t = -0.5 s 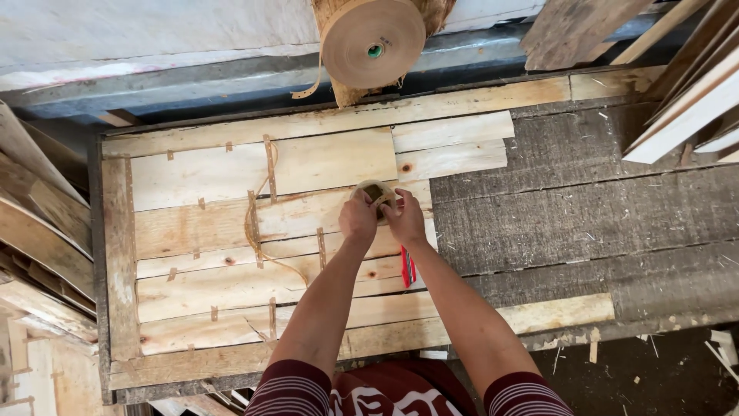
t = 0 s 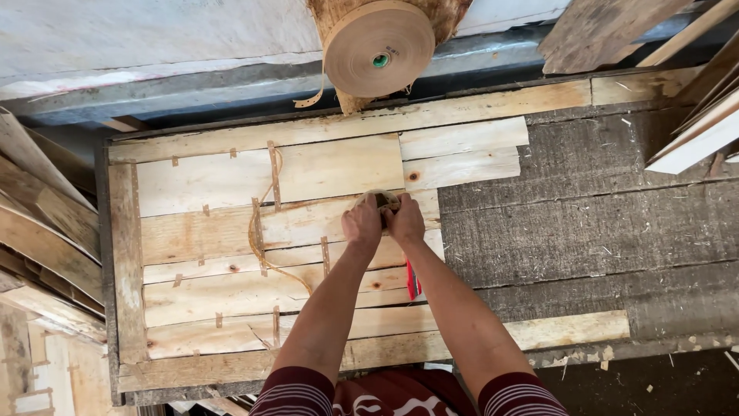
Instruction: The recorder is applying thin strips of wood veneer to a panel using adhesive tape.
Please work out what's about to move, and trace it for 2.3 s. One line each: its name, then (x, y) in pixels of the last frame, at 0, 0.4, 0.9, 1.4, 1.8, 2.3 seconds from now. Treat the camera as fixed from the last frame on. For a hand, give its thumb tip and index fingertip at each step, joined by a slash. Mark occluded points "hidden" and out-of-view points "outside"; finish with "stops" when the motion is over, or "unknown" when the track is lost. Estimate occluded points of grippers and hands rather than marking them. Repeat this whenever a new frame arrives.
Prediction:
short strip of brown paper tape: (387, 207) (389, 208) (381, 217) (367, 232) (358, 279) (347, 332)
left hand: (372, 211)/(370, 205) (373, 213)/(370, 202) (373, 227)/(367, 214) (358, 248)/(359, 239) (348, 294)/(351, 283) (337, 362)/(334, 351)
right hand: (385, 211)/(398, 200) (384, 212)/(399, 200) (384, 208)/(397, 206) (400, 204)/(406, 194) (367, 264)/(369, 264) (364, 319)/(366, 317)

